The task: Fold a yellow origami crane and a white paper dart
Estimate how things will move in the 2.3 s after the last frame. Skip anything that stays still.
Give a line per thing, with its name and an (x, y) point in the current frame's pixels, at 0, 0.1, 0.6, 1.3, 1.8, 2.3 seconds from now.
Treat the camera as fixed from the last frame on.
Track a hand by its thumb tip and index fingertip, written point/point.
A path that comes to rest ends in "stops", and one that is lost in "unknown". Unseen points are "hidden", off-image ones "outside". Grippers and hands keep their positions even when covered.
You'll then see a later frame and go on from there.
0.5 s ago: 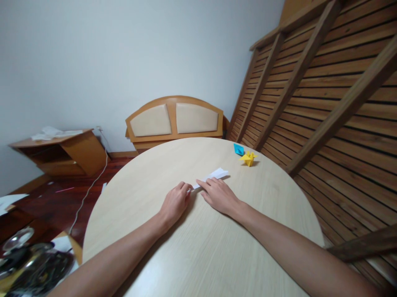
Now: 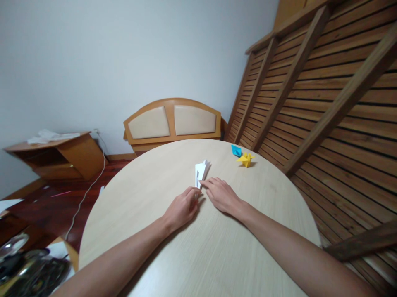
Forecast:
white paper dart: (200, 174) (202, 175) (202, 174) (215, 160) (219, 155) (221, 157)
right hand: (207, 189)/(199, 183) (205, 188)/(200, 183) (200, 195)/(197, 188) (219, 174)/(218, 173) (228, 166)/(223, 164) (210, 185)/(209, 177)

